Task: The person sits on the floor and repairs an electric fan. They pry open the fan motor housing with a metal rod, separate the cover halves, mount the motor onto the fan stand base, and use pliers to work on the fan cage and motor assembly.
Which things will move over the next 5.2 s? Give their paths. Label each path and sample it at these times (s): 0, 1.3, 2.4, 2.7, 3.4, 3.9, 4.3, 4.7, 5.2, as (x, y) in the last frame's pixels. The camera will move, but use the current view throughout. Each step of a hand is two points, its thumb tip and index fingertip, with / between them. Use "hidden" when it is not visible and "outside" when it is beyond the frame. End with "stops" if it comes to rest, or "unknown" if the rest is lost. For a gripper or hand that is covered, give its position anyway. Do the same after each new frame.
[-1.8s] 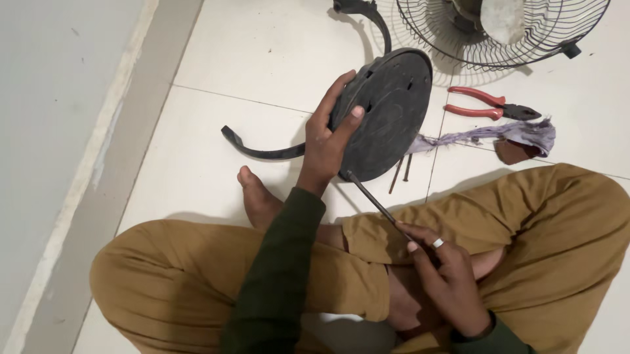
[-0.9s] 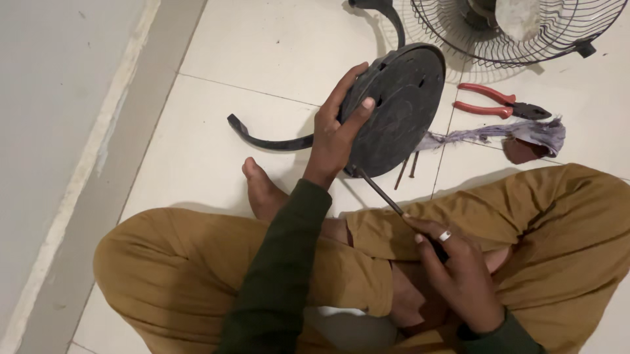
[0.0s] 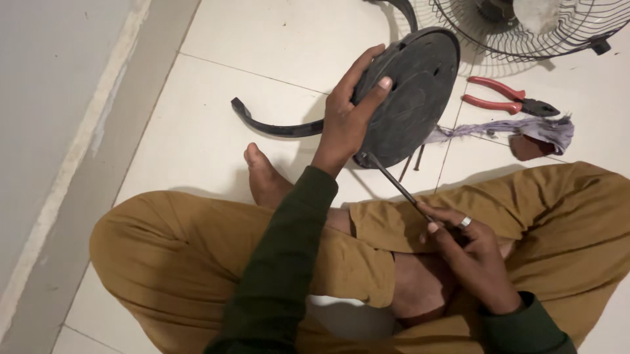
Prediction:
metal rod with loop handle: (421, 208) (426, 213) (422, 216) (420, 215) (430, 202) (396, 246) stops
right hand: (433, 228)/(421, 206) (442, 232)/(409, 211) (439, 232)/(423, 214) (436, 231)/(421, 213) (460, 232)/(425, 196) (373, 165)/(373, 159) (367, 157)/(372, 156) (369, 155)/(369, 149) (367, 159)/(371, 148)

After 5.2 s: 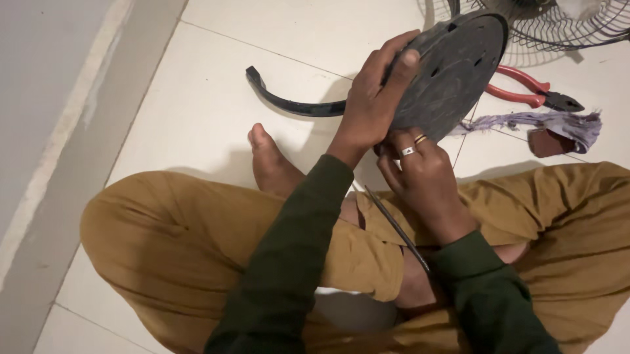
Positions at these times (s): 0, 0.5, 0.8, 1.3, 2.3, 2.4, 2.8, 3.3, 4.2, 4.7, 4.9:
black round fan base with curved arms: (423, 67) (422, 69) (422, 83) (427, 82) (431, 82) (429, 80) (438, 83) (439, 90) (447, 90) (471, 102) (470, 103)
black round cover plate: (448, 81) (447, 84) (467, 93) (465, 100) (460, 112) (451, 109) (456, 118) (454, 124) (471, 128) (489, 129) (482, 134)
left hand: (411, 59)/(413, 35) (408, 59)/(413, 40) (409, 58)/(415, 40) (416, 58)/(411, 43) (416, 63)/(414, 35) (418, 62)/(415, 37) (417, 62)/(421, 45) (421, 63)/(433, 49) (429, 62)/(436, 44) (386, 102)/(380, 96) (430, 198)/(421, 176)
right hand: (384, 151)/(389, 140) (377, 150)/(388, 143) (424, 168)/(434, 167) (421, 179)/(427, 173) (445, 123)/(458, 62) (441, 117)/(460, 51) (443, 122)/(487, 76) (447, 122)/(490, 81) (505, 100)/(508, 96) (526, 86)/(535, 101) (519, 90)/(532, 97)

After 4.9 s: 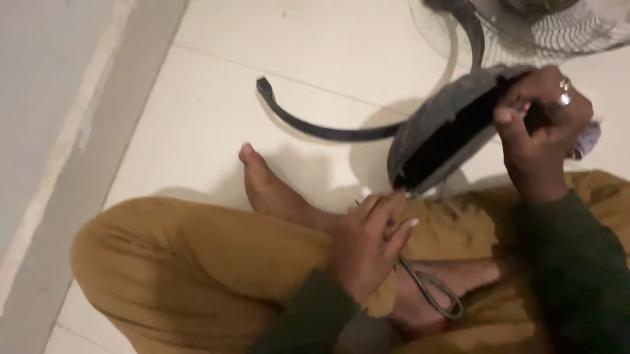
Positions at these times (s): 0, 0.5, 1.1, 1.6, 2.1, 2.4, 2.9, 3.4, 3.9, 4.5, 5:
black round fan base with curved arms: (451, 120) (441, 117) (447, 130) (447, 122) (421, 120) (359, 127) (360, 142) (363, 146) (365, 144) (363, 142) (354, 138)
black round cover plate: (465, 149) (458, 146) (450, 164) (445, 151) (420, 148) (359, 154) (361, 167) (365, 170) (366, 168) (365, 168) (358, 164)
metal rod with loop handle: (408, 267) (408, 267) (408, 267) (408, 267) (407, 269) (424, 281) (487, 250) (473, 251) (474, 250) (481, 240) (501, 220)
left hand: (413, 217)/(403, 195) (401, 194)/(388, 190) (373, 183)/(367, 169) (380, 162)/(358, 131) (431, 124)/(431, 82) (370, 126)/(361, 87) (371, 149)/(378, 106) (376, 153)/(384, 111) (376, 150)/(386, 110) (368, 153)/(384, 99) (360, 148)/(372, 95)
right hand: (496, 107)/(512, 112) (496, 110)/(502, 101) (624, 111)/(592, 137) (588, 146)/(578, 157) (415, 301)/(418, 271) (450, 308)/(446, 291) (493, 277)/(500, 244) (482, 283)/(481, 258) (483, 284)/(480, 258) (492, 263)/(488, 233) (511, 235)/(517, 221)

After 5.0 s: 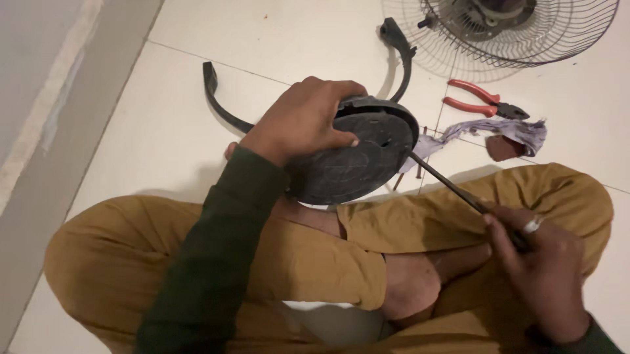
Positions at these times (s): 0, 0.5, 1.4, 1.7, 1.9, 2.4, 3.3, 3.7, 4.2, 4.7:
black round fan base with curved arms: (348, 133) (343, 131) (343, 132) (343, 132) (344, 133) (345, 132) (315, 116) (302, 121) (289, 120) (268, 138)
black round cover plate: (351, 157) (346, 157) (344, 159) (345, 160) (345, 164) (344, 160) (334, 141) (339, 152) (349, 154) (385, 145)
metal rod with loop handle: (478, 206) (478, 199) (475, 190) (506, 183) (483, 165) (415, 153) stops
left hand: (353, 143)/(363, 93) (349, 140)/(357, 93) (353, 109)/(352, 92) (351, 115)/(349, 94) (353, 120)/(353, 95) (354, 105)/(357, 89) (311, 68)/(313, 50) (295, 71)/(308, 53) (273, 65)/(286, 47) (256, 77)/(262, 63)
right hand: (488, 218)/(492, 206) (490, 211)/(482, 206) (516, 219)/(483, 187) (522, 196)/(523, 178) (483, 182)/(488, 163) (376, 164)/(415, 131) (393, 134)/(375, 132) (426, 125)/(391, 122) (437, 114)/(407, 143) (434, 65)/(437, 97)

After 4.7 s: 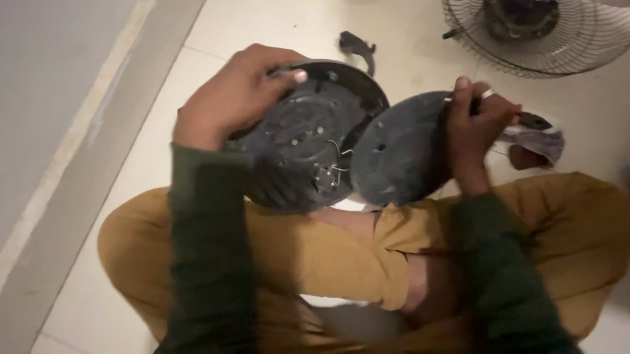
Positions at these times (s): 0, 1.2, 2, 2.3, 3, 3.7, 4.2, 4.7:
black round fan base with curved arms: (307, 136) (319, 134) (332, 132) (330, 133) (329, 132) (336, 123) (341, 122) (342, 117)
black round cover plate: (411, 148) (434, 61) (463, 106) (465, 131) (459, 73) (461, 78) (456, 66) (471, 102)
left hand: (302, 80)/(306, 68) (338, 74)/(339, 56) (342, 62)/(342, 52) (338, 64)/(338, 55) (344, 61)/(344, 55) (339, 49)/(332, 36) (350, 56)/(337, 50) (350, 43)/(330, 42)
right hand: (461, 73)/(463, 103) (390, 41)/outside (458, 45)/(469, 48) (515, 106)/(506, 118) outside (483, 23)/(479, 31) outside (504, 49)/(498, 56)

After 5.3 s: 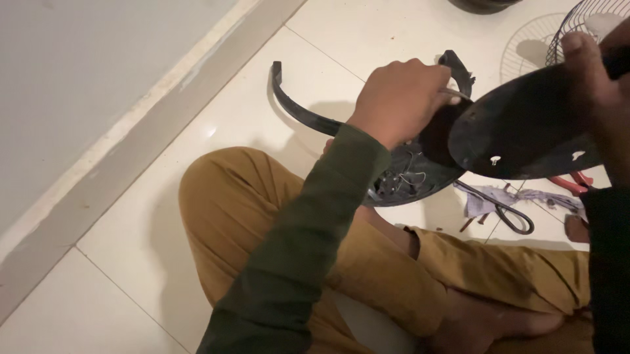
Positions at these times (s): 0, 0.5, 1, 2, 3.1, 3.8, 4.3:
black round fan base with curved arms: (409, 149) (421, 138) (418, 140) (428, 143) (417, 125) stops
black round cover plate: (546, 120) (494, 177) (484, 186) (477, 193) (484, 157) (488, 159) (480, 160)
left hand: (456, 97)/(435, 89) (455, 76)/(435, 72) (458, 78)/(435, 73) (466, 87)/(444, 76) (442, 79)/(418, 72) (433, 81)/(415, 74) (437, 83)/(415, 75)
right hand: (577, 53)/(581, 70) (564, 144)/(535, 147) (478, 169)/(493, 142) (483, 169)/(498, 159) (482, 130)/(491, 111) (486, 225)/(500, 209) (500, 209)/(508, 199)

